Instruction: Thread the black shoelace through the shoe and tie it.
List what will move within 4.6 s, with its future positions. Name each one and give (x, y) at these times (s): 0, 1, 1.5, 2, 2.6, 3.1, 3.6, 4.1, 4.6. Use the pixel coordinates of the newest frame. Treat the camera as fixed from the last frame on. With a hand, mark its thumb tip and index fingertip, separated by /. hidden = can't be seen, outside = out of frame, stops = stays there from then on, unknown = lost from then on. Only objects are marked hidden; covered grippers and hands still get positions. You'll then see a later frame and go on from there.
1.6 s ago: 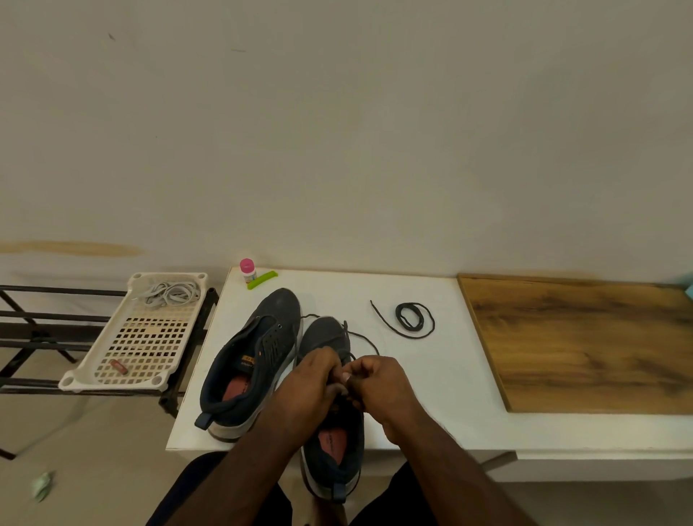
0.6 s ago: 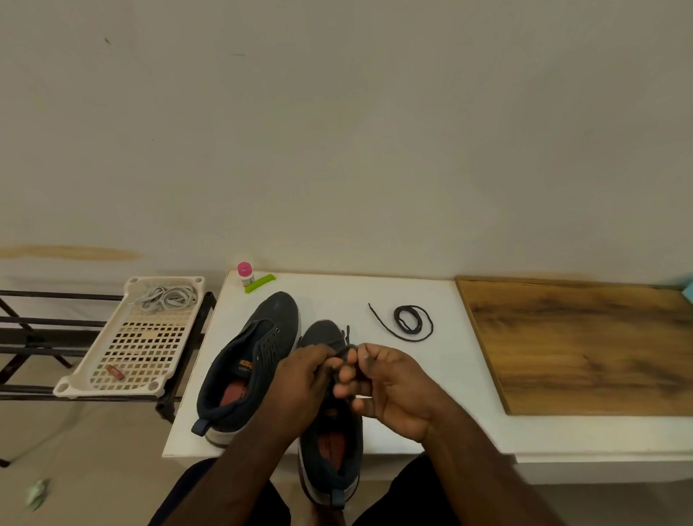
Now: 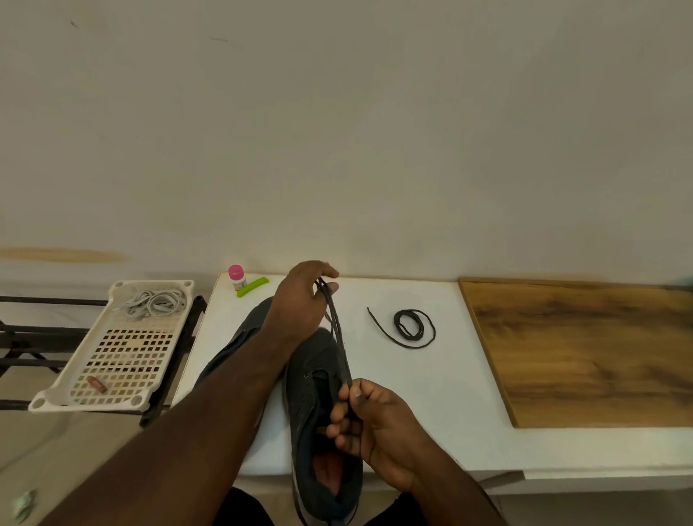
black shoelace: (339, 338) (362, 370) (354, 364) (353, 383) (361, 361) (367, 345) (357, 348) (350, 337) (349, 348)
left hand: (330, 287)/(335, 279) (346, 372)/(348, 382) (343, 371)/(350, 378) (347, 380)/(354, 382) (347, 369)/(356, 367) (301, 327)/(296, 308) (322, 321)/(326, 336) (263, 311)/(264, 304) (310, 326)/(321, 335)
right hand: (350, 387)/(338, 398) (376, 358)/(367, 364) (364, 337)/(351, 343) (360, 363)/(359, 377) (370, 345)/(369, 359) (432, 345)/(426, 357) (399, 367)/(413, 345) (418, 350)/(403, 339) (382, 358)/(369, 350)

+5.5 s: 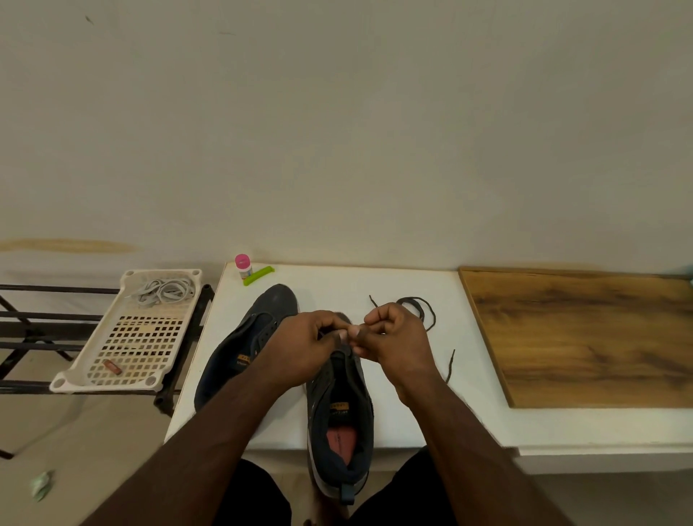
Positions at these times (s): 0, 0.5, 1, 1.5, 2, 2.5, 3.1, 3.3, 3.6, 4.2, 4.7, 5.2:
left hand: (343, 330)/(355, 332) (326, 348)/(329, 351) (341, 368)/(344, 373) (344, 365)/(347, 370) (347, 366)/(350, 371) (345, 366)/(348, 369) (350, 365)/(353, 373) (351, 365)/(353, 372) (350, 366)/(352, 376) (347, 363)/(347, 374) (346, 369)/(349, 373) (348, 366)/(353, 369)
right hand: (350, 330)/(366, 324) (343, 373)/(363, 367) (360, 369)/(361, 386) (366, 364)/(361, 374) (374, 363)/(364, 375) (359, 362)/(357, 357) (376, 366)/(371, 379) (376, 364)/(367, 374) (365, 367)/(362, 374) (362, 355)/(359, 367) (365, 367)/(361, 365) (367, 367)/(375, 348)

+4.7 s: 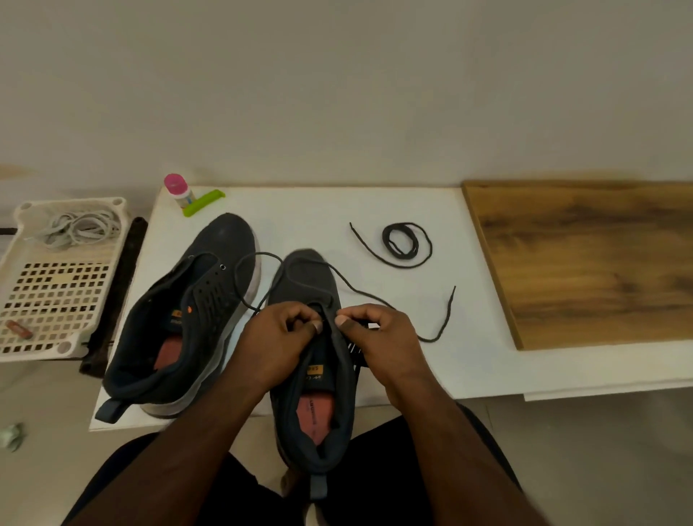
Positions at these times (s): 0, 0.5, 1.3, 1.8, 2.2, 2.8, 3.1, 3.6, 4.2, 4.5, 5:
black shoelace: (328, 277) (330, 276) (330, 278) (328, 276) (336, 296) (332, 291) (334, 305) (335, 296) (335, 289) (341, 301) (349, 299)
left hand: (317, 321)/(321, 327) (319, 317)/(326, 321) (318, 311)/(325, 322) (320, 310)/(332, 314) (313, 349)/(331, 314) (315, 368)/(332, 320) (311, 363)/(335, 321) stops
right hand: (341, 318)/(336, 316) (344, 318)/(354, 292) (345, 318)/(334, 308) (344, 307)/(337, 308) (355, 294)/(346, 297) (342, 288)/(335, 296) (328, 310)/(332, 298) (337, 305)/(333, 308) (343, 290)/(338, 294) (324, 313)/(321, 308) (327, 312)/(322, 307)

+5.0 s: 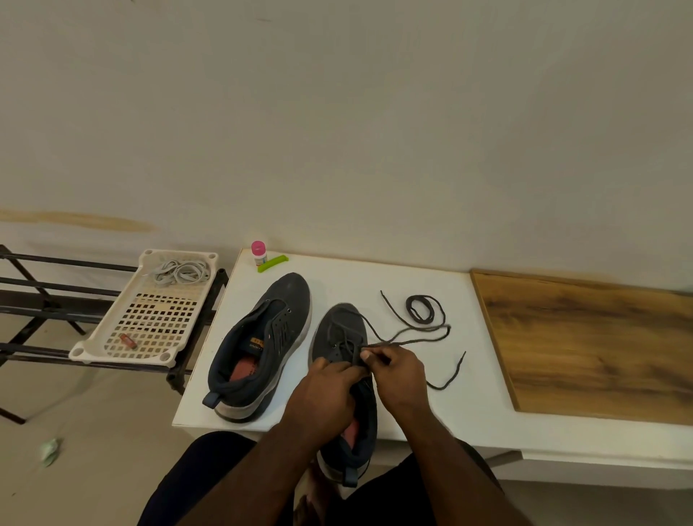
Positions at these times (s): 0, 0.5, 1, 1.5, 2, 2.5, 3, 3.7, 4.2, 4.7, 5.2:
black shoelace: (384, 343) (383, 340) (387, 348) (411, 366) (414, 373) (403, 355) (400, 351) stops
left hand: (352, 386)/(371, 362) (353, 386)/(370, 361) (356, 384)/(369, 358) (353, 382)/(370, 358) (351, 382)/(366, 350) (352, 368)/(337, 353) (326, 356)/(336, 352) (318, 355)/(331, 353) (320, 353)/(333, 354) (327, 347)/(332, 351) (330, 347)/(331, 351)
right hand: (367, 350)/(364, 347) (386, 333)/(382, 334) (403, 346)/(398, 345) (415, 386)/(435, 405) (455, 364)/(462, 373) (381, 298)/(377, 290) (344, 353)/(340, 358) (341, 354)/(337, 355) (342, 355)/(342, 353) (350, 353)/(346, 352) (342, 359)/(335, 354)

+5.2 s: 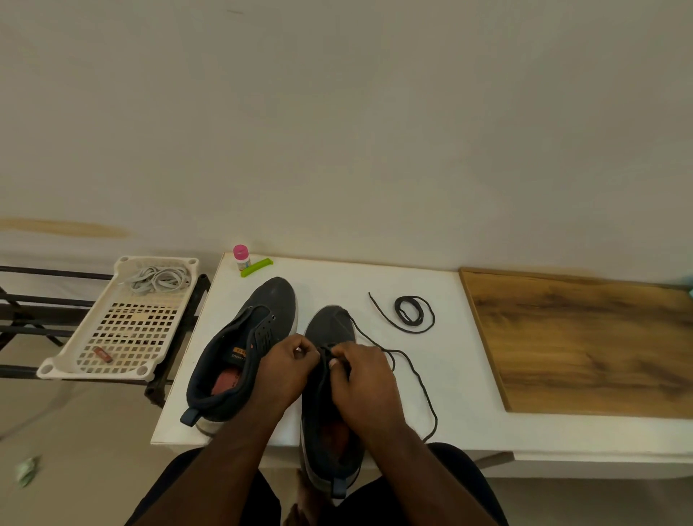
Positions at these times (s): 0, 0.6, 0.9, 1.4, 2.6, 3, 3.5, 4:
black shoelace: (390, 352) (376, 357) (376, 355) (373, 355) (367, 353) (364, 352) stops
left hand: (315, 355)/(317, 359) (292, 336)/(290, 332) (308, 357)/(315, 359) (315, 344)/(319, 348) (305, 353)/(301, 363) (299, 339)/(301, 351) (303, 357)/(306, 357) (295, 355)/(296, 346)
right hand: (328, 368)/(321, 362) (312, 394)/(309, 370) (315, 394)/(311, 372) (311, 386)/(308, 371) (315, 388)/(312, 363) (311, 385)/(311, 354) stops

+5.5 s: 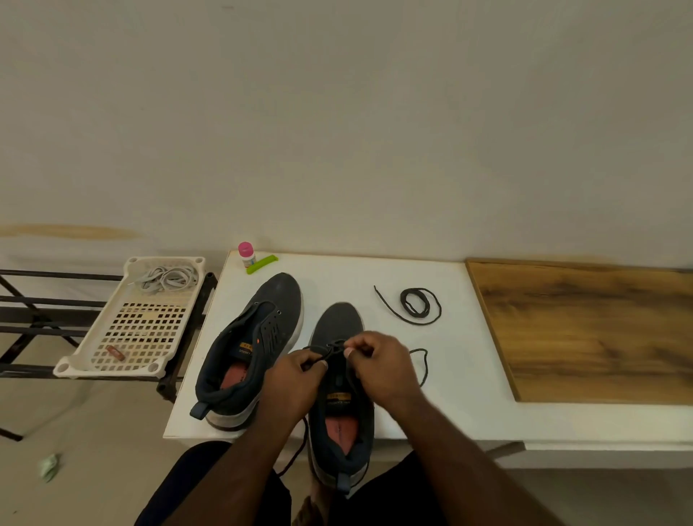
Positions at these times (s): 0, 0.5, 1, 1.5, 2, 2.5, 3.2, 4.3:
black shoelace: (344, 349) (337, 356) (337, 355) (334, 356) (331, 356) (329, 355) (332, 353) (347, 356)
right hand: (350, 350)/(345, 349) (340, 361)/(338, 370) (338, 364)/(336, 373) (337, 364)/(335, 373) (337, 360)/(333, 368) (335, 361)/(330, 367) (341, 357)/(331, 365) (327, 389)/(319, 372)

